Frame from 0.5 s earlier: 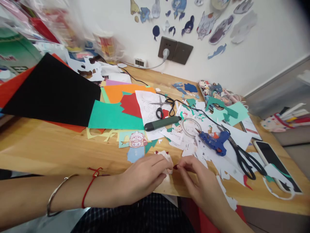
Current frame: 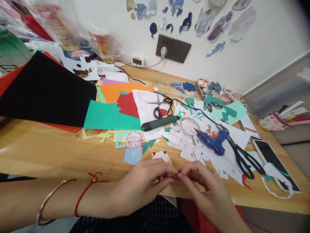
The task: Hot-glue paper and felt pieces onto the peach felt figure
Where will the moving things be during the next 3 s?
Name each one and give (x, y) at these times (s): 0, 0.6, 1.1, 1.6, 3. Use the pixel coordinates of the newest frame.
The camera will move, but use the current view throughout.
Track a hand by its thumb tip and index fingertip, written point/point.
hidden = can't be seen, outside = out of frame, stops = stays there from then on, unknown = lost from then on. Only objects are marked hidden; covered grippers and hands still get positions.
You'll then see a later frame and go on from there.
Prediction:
small dark red felt piece: (178, 172) (174, 168) (176, 164) (180, 139) (207, 158)
blue hot glue gun: (214, 142) (215, 143) (245, 139) (264, 167) (278, 137)
left hand: (172, 179)/(179, 178) (170, 171)/(176, 176) (174, 166)/(173, 164) (180, 137)/(177, 137) (201, 155)/(209, 160)
right hand: (185, 173)/(184, 173) (226, 142)/(207, 134) (241, 143)/(239, 132) (244, 176)/(233, 157) (288, 150)/(236, 143)

